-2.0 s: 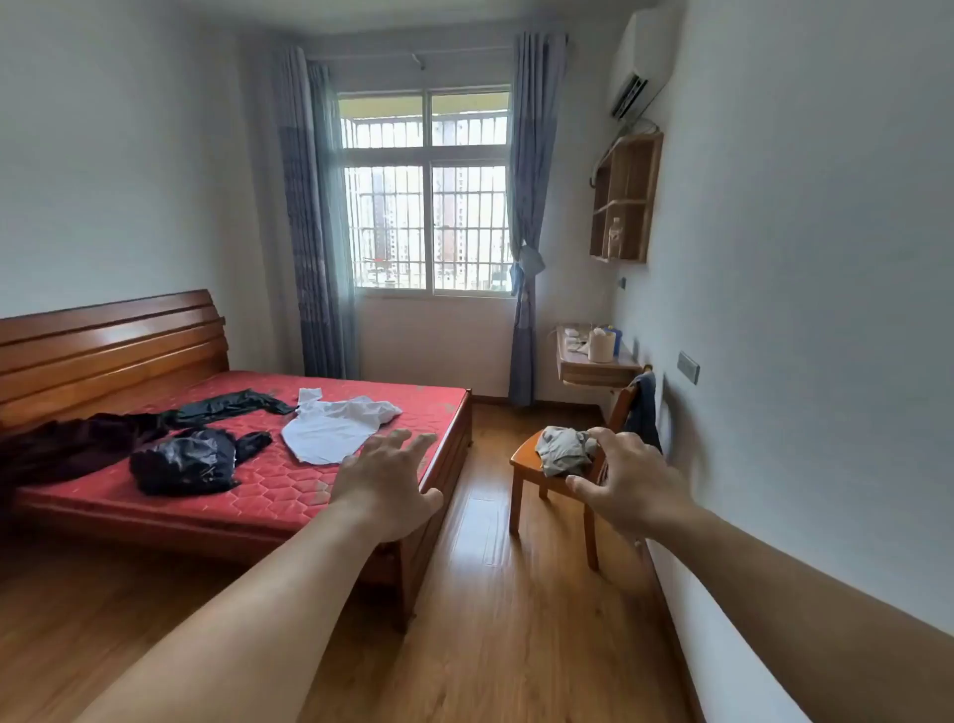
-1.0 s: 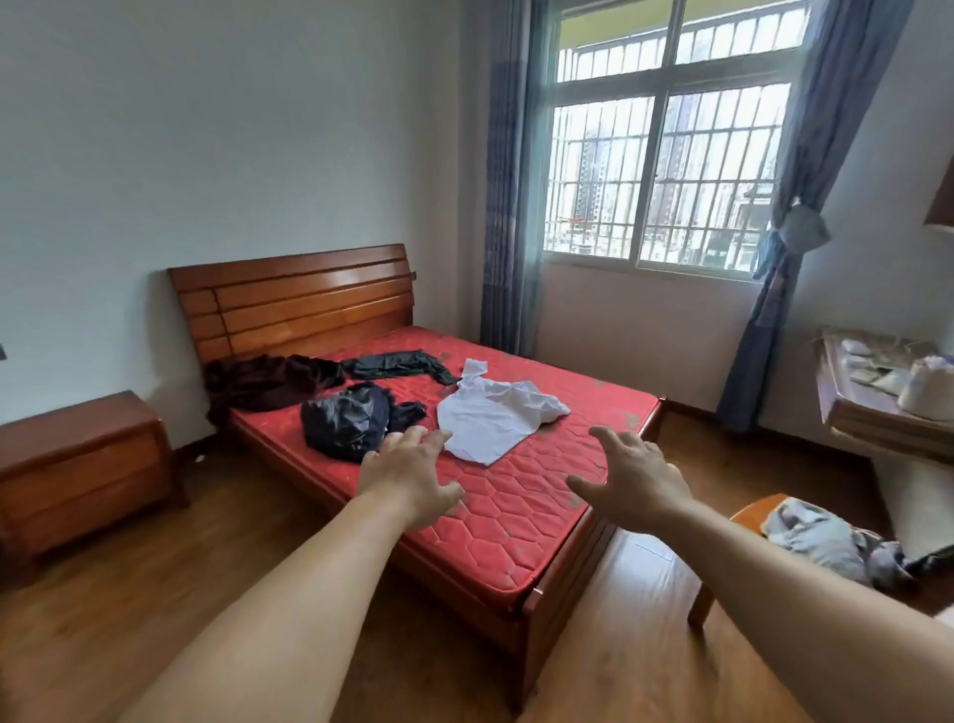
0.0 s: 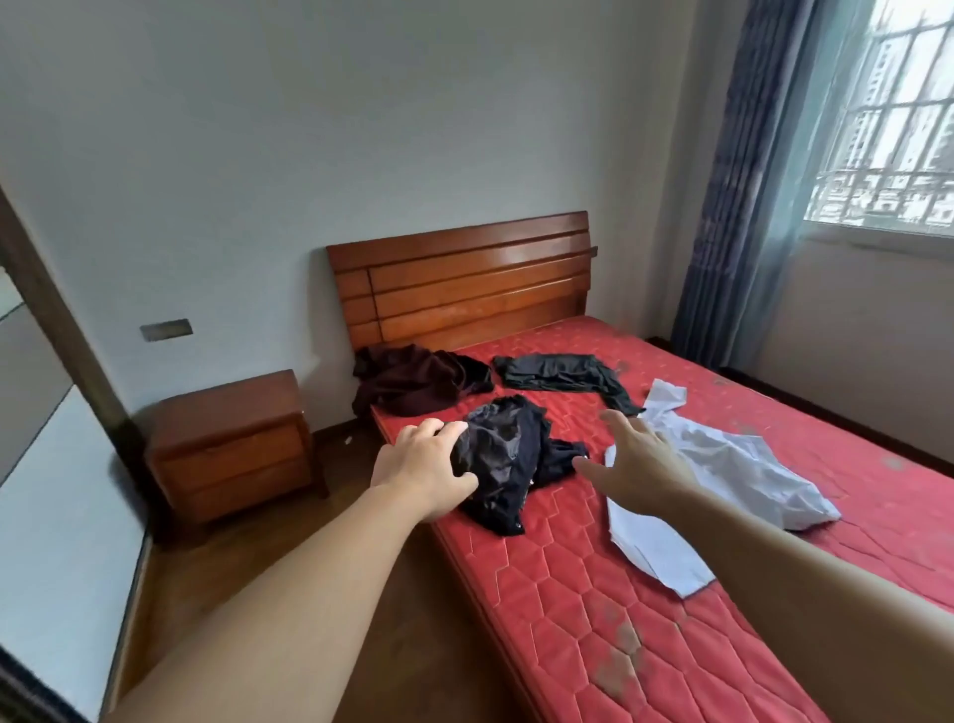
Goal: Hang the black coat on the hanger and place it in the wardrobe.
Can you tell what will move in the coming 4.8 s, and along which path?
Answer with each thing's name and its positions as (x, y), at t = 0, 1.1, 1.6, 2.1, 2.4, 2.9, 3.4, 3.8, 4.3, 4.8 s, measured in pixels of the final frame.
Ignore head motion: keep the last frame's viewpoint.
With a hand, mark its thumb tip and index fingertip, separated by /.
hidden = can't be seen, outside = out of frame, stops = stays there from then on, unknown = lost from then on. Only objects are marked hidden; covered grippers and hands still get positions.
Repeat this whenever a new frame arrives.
black coat: (507, 455) (507, 455) (507, 455) (498, 449) (502, 429) (538, 344) (551, 326) (529, 345) (531, 335) (522, 340)
left hand: (472, 470)/(464, 416) (447, 338)/(451, 324) (470, 407)/(480, 401) (465, 432)/(470, 437) (498, 396)/(493, 400) (523, 286)/(523, 291) (532, 291)/(537, 287) (549, 268)/(549, 270) (536, 276)/(535, 281) (558, 238)/(566, 244)
right hand: (573, 455)/(602, 408) (494, 343)/(517, 335) (501, 413)/(526, 421) (485, 465)/(486, 469) (515, 439)/(512, 435) (560, 287)/(554, 286) (575, 246)/(566, 240) (526, 290)/(549, 278) (593, 240)/(589, 237) (537, 298)/(532, 311)

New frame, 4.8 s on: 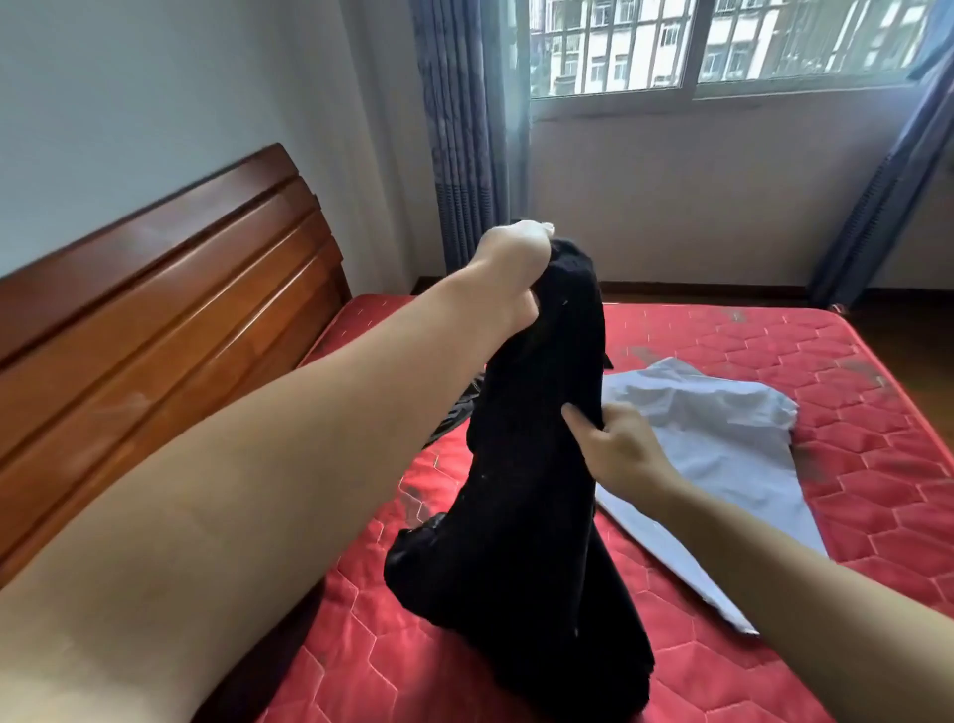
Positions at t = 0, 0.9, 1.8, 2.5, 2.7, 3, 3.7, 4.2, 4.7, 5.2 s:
black coat: (534, 492) (539, 474) (536, 506) (513, 453) (507, 439) (513, 436) (606, 495) (544, 454) (585, 470) (524, 429)
left hand: (548, 232)/(549, 237) (480, 251)/(460, 281) (557, 303)/(541, 324) (538, 215)/(521, 244) (545, 182)/(532, 220) (455, 245)/(435, 271) (646, 283)/(635, 273) (546, 206)/(542, 226) (559, 190)/(560, 229) (432, 176)/(420, 166)
right hand: (566, 405)/(575, 443) (561, 354)/(589, 385) (551, 380)/(552, 362) (589, 380)/(585, 330) (558, 443)/(567, 385) (571, 358)/(569, 374) (575, 243)/(586, 289) (643, 329)/(621, 329) (583, 229)/(584, 249) (648, 233)/(630, 278)

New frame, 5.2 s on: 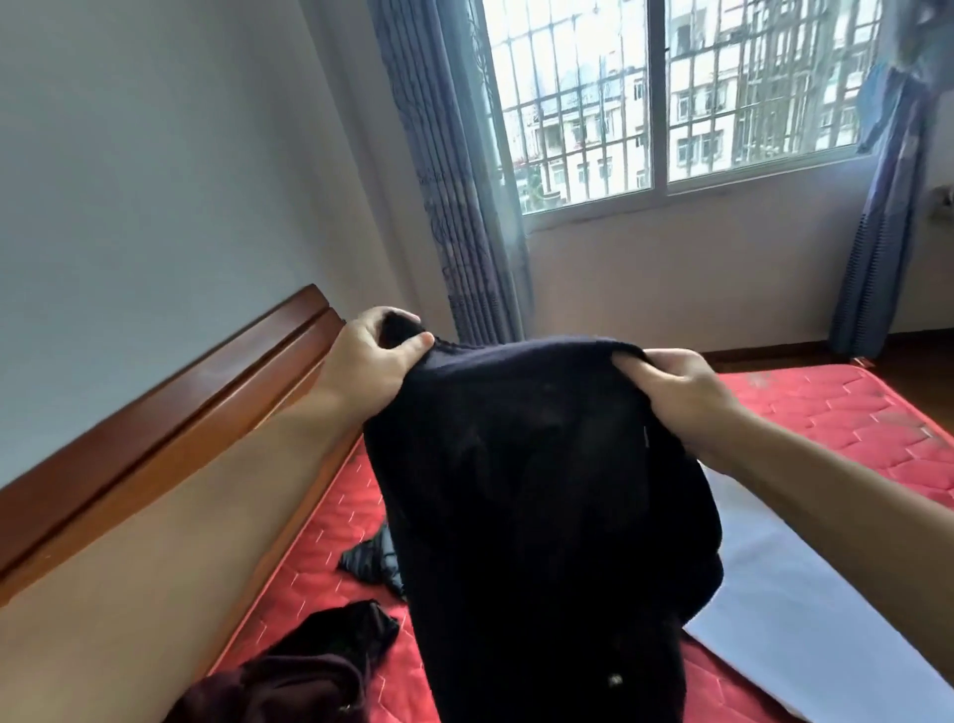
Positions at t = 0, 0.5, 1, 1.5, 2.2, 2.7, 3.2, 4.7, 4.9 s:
black coat: (544, 529) (581, 483) (530, 482) (639, 516) hidden hidden hidden hidden hidden
left hand: (434, 331)/(424, 324) (453, 371)/(450, 372) (536, 177)/(547, 208) (463, 406)/(453, 384) unknown
right hand: (611, 353)/(604, 391) (580, 260)/(570, 252) (609, 441)/(592, 431) (689, 233)/(668, 279) unknown

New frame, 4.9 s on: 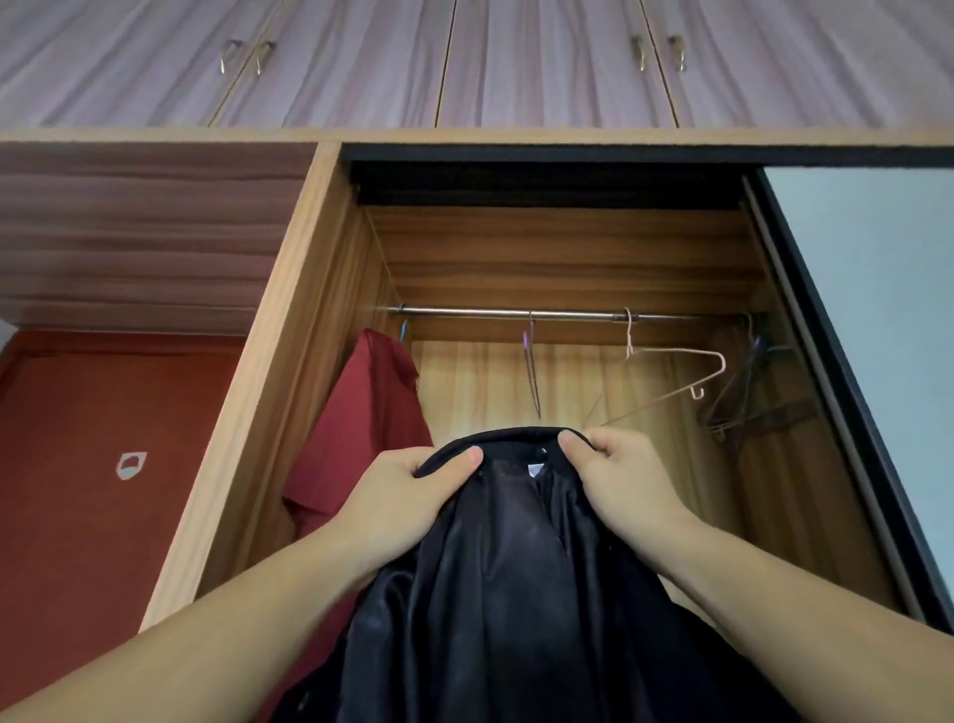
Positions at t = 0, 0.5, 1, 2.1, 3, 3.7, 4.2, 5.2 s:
black coat: (514, 596) (452, 531) (436, 515) (440, 514) (503, 591) outside hidden hidden
purple hanger: (532, 365) (532, 365) (532, 365) (546, 421) (610, 548) outside hidden hidden
left hand: (482, 449)/(484, 482) (460, 455)/(470, 459) (463, 444)/(452, 460) (482, 452)/(447, 454) (538, 504)/(530, 520) outside unknown
right hand: (563, 435)/(589, 471) (457, 389)/(459, 418) (516, 337)/(534, 345) (542, 425)/(537, 433) (554, 481)/(550, 510) outside unknown

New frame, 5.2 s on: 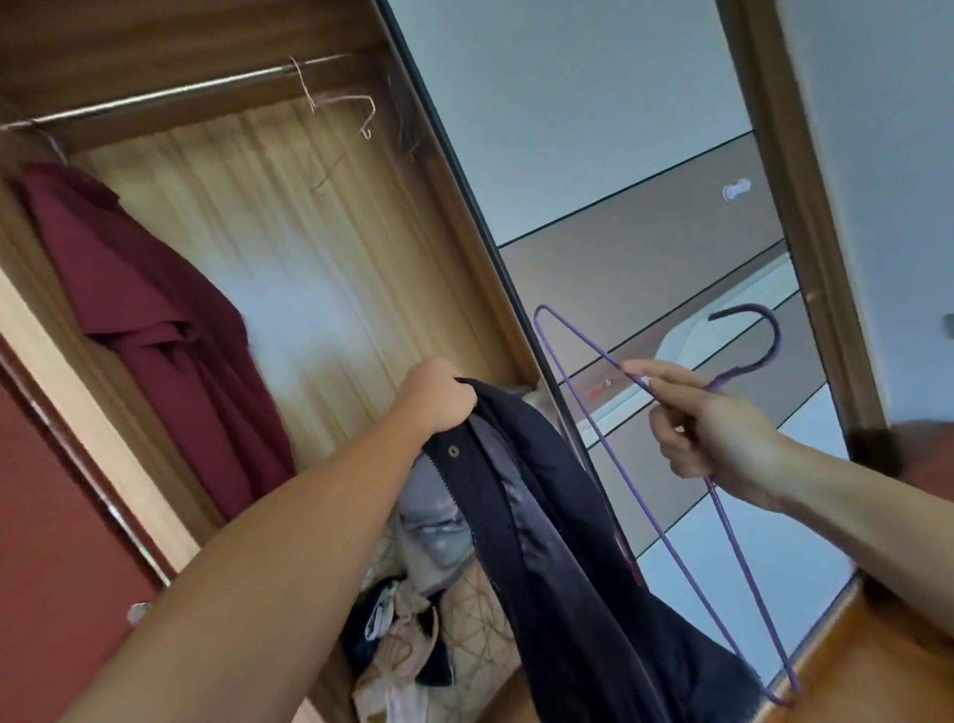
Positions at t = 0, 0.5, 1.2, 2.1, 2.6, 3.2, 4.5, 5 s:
black coat: (574, 581) (557, 578) (544, 600) (625, 630) (612, 621) (515, 627) (520, 584) (469, 601)
purple hanger: (678, 462) (711, 492) (631, 539) (696, 484) (725, 454) (574, 416) (421, 463) (438, 446)
left hand: (454, 400)/(449, 399) (446, 390)/(447, 389) (442, 385)/(448, 395) (583, 404)/(538, 428) (620, 400)/(563, 416) (478, 397)/(447, 420) (340, 475)/(320, 494) (351, 452)/(348, 472)
right hand: (647, 383)/(614, 374) (680, 444)/(632, 435) (592, 487)/(571, 503) (640, 419)/(642, 439) (690, 402)/(716, 372) (596, 620)/(596, 602) (576, 368)/(560, 366) (460, 426)/(489, 397)

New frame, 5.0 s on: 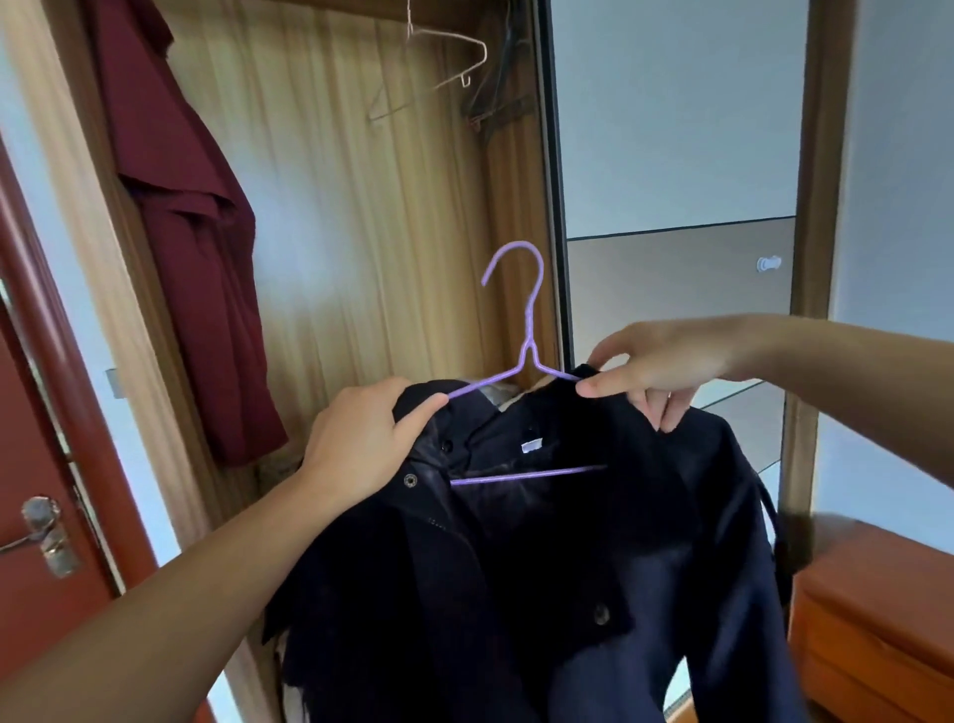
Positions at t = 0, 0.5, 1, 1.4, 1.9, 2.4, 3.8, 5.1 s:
black coat: (537, 574) (532, 610) (580, 630) (650, 642) (715, 621) (696, 514) (342, 166) (278, 128)
purple hanger: (532, 410) (535, 485) (555, 487) (578, 495) (625, 444) (617, 338) (333, 28) (264, 43)
left hand: (439, 390)/(416, 411) (419, 434)/(406, 456) (412, 447)/(382, 465) (525, 443)/(527, 458) (593, 399)/(572, 414) (574, 292)/(555, 320) (411, 193)/(375, 110) (290, 150)/(286, 86)
right hand: (576, 395)/(586, 376) (505, 445)/(520, 473) (522, 436)/(516, 456) (543, 424)/(541, 435) (603, 369)/(616, 381) (731, 367)/(748, 417) (358, 22)/(361, 38) (288, 29)/(293, 37)

